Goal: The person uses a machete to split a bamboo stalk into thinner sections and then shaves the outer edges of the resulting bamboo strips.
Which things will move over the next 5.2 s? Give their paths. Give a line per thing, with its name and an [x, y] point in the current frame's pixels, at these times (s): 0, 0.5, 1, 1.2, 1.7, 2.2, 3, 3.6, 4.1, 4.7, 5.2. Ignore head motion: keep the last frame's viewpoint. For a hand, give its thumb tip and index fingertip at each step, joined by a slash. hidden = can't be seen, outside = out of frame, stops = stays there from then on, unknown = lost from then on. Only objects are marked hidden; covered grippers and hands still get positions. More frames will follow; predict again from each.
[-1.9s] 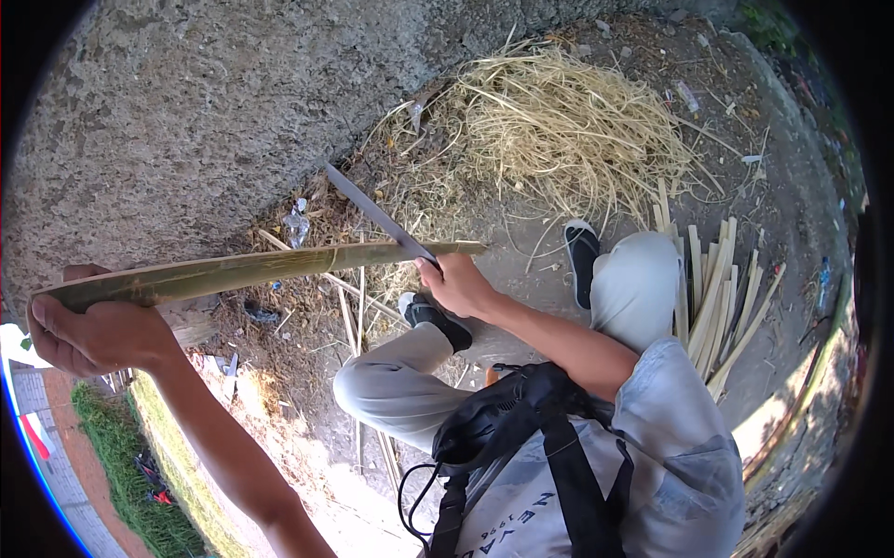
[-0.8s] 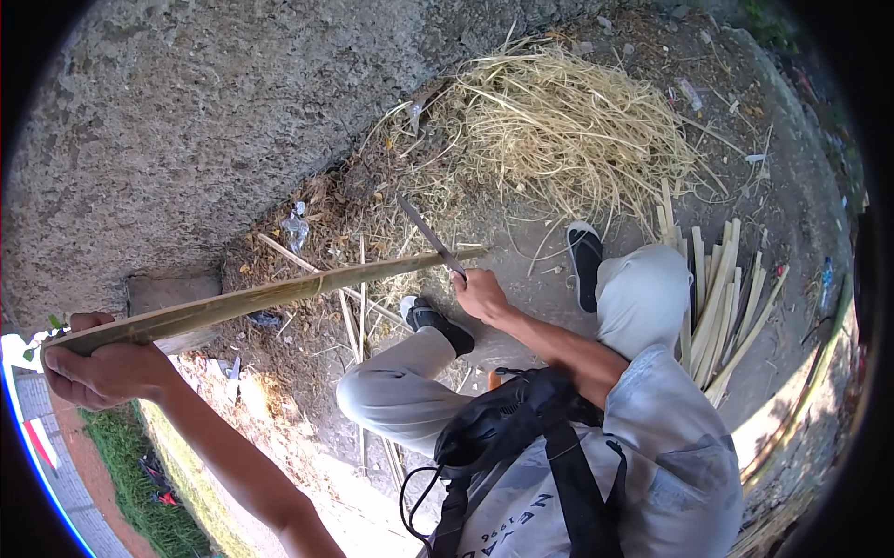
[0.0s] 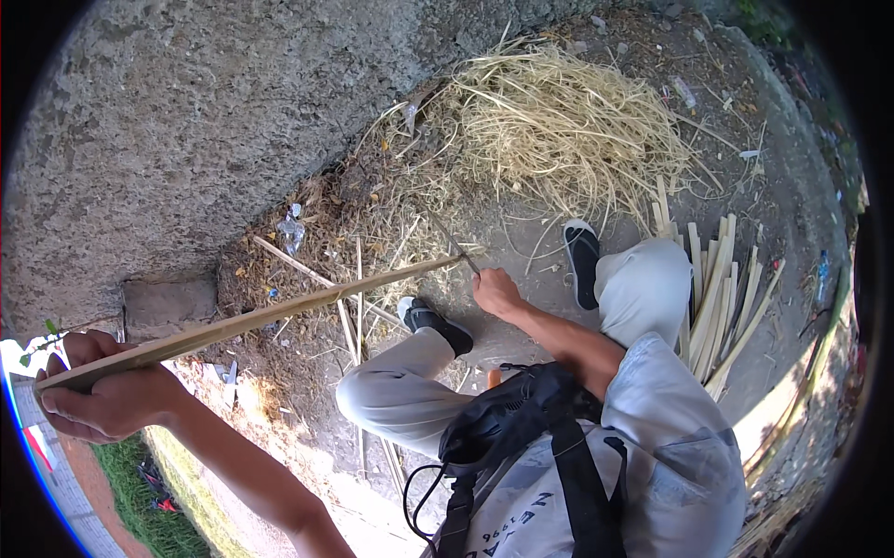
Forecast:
long flat bamboo strip: [270, 314] [268, 317] [282, 332] [285, 332] [303, 327] [291, 331] [268, 342] [269, 340] [267, 352] [213, 300] [212, 295]
machete with wooden handle: [460, 251] [463, 249] [464, 251] [443, 266] [492, 276] [499, 270] [505, 269] [495, 274] [510, 273] [477, 214] [353, 155]
left hand: [41, 392]/[53, 350] [35, 398]/[42, 341] [47, 433]/[52, 375] [50, 433]/[55, 384] [54, 425]/[57, 388] [60, 437]/[59, 395] [62, 450]/[67, 402] [64, 443]/[67, 398] [72, 444]/[76, 404] [67, 286]/[44, 224] unknown
right hand: [473, 273]/[483, 282] [475, 271]/[485, 279] [477, 277]/[488, 287] [461, 292]/[469, 298] [498, 292]/[506, 297] [507, 296]/[514, 300] [518, 293]/[526, 297] [516, 299]/[519, 300] [527, 299]/[528, 300] [491, 238]/[500, 241] [435, 204]/[432, 216]

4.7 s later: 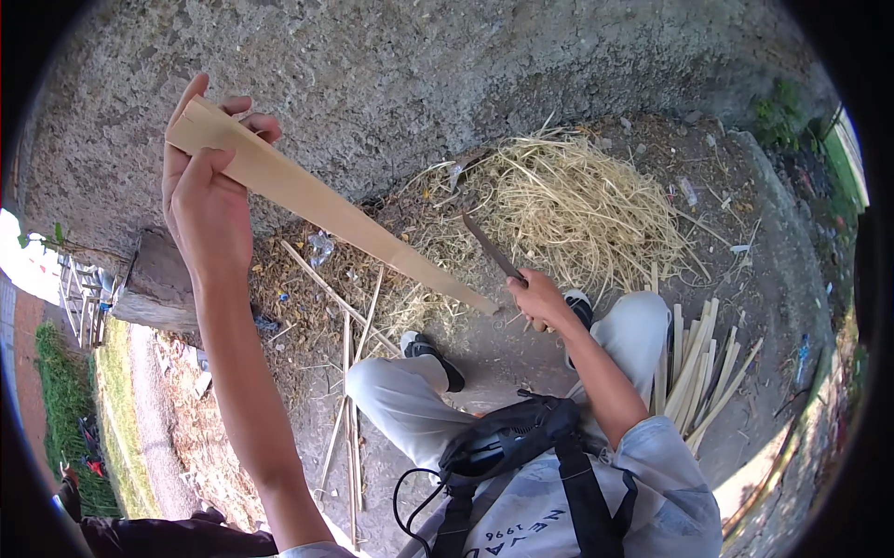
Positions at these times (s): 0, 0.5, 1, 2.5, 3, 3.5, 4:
long flat bamboo strip: [335, 215] [372, 192] [392, 188] [427, 186] [428, 188] [414, 205] [421, 192]
machete with wooden handle: [500, 258] [460, 164] [444, 154] [455, 91] [451, 76] [446, 150] [465, 170]
left hand: [223, 135]/[214, 84] [282, 25]/[338, 21] [263, 2]/[365, 32] outside/[372, 10] outside/[354, 15] outside/[326, 38] outside/[342, 30]
right hand: [509, 279]/[513, 286] [503, 206]/[495, 218] [461, 168]/[458, 194] [457, 118]/[464, 146] [453, 116]/[449, 134] [453, 177]/[456, 197] [478, 222]/[472, 230]

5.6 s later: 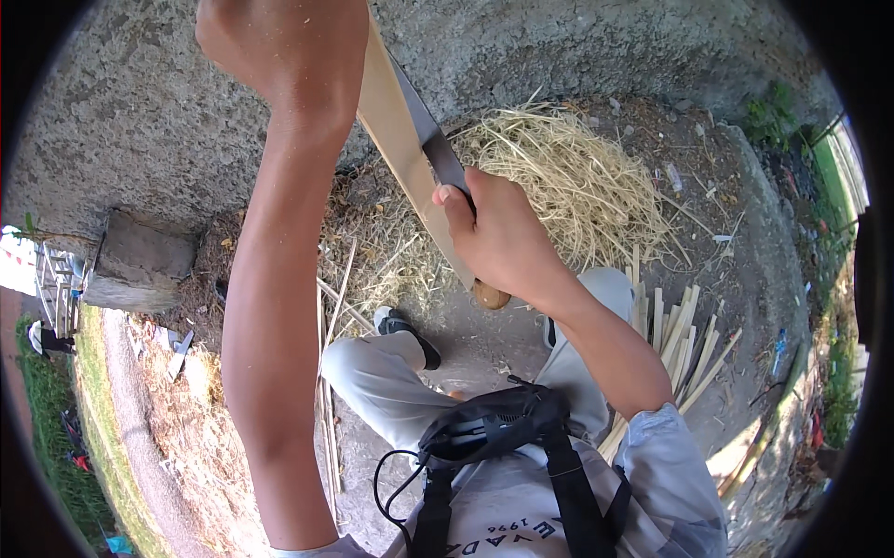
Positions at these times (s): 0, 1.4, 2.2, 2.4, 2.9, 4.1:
long flat bamboo strip: [402, 153] [399, 162] [378, 154] [386, 159] [372, 161] [387, 171]
machete with wooden handle: [439, 151] [453, 216] [459, 240] [450, 222] [444, 230] [465, 252]
right hand: [453, 177]/[461, 186] [461, 249]/[478, 258] [460, 264]/[471, 273] [475, 275]/[482, 284] [457, 268]/[468, 277] [465, 274]/[474, 283]

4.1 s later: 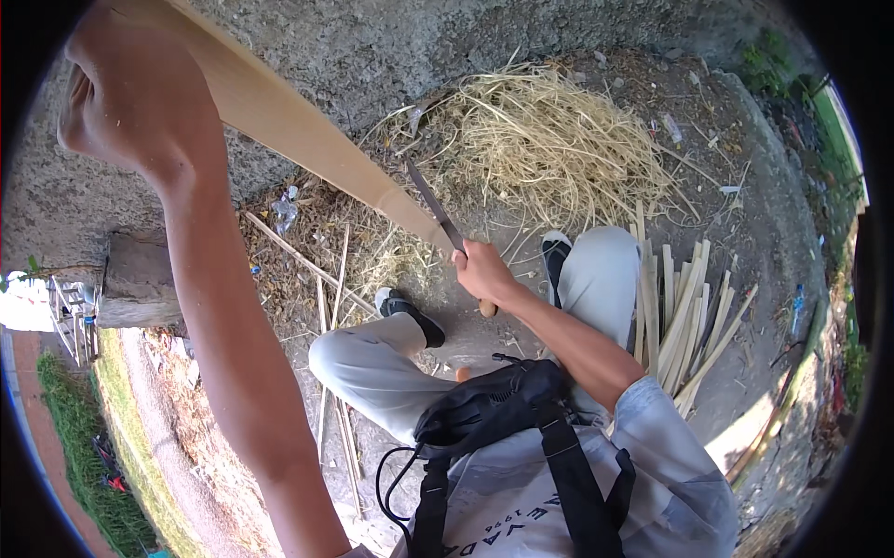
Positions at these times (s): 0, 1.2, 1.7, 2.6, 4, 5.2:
long flat bamboo strip: [324, 151] [310, 152] [319, 165] [348, 184] [322, 172] hidden
machete with wooden handle: [446, 223] [420, 208] [443, 233] [446, 220] [441, 225] [461, 244]
right hand: [447, 245]/[459, 254] [451, 255]/[461, 260] [457, 256]/[466, 262] [468, 264]/[475, 270] [472, 277]/[472, 274] [474, 282]/[478, 287]

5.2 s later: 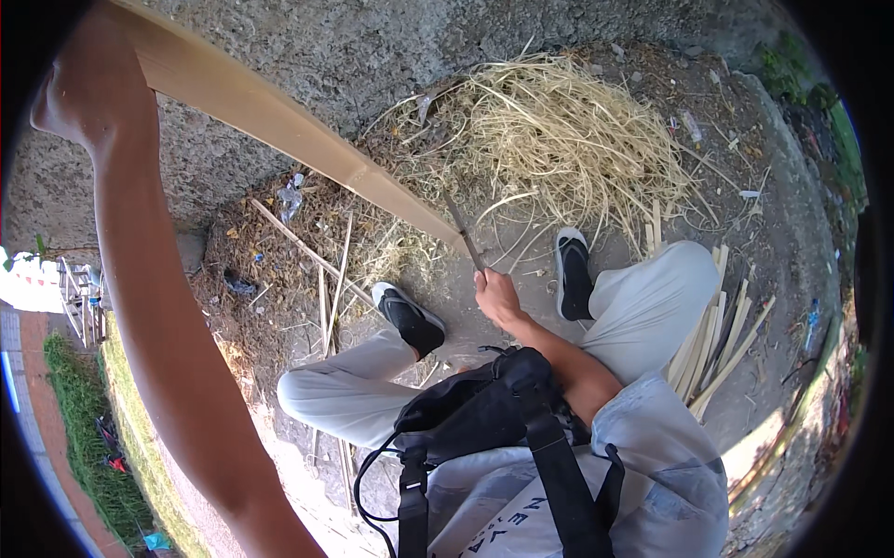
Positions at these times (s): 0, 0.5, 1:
machete with wooden handle: [465, 237] [465, 243] [491, 268]
right hand: [478, 278]/[482, 283] [485, 292]/[486, 288] [500, 304]/[503, 299]

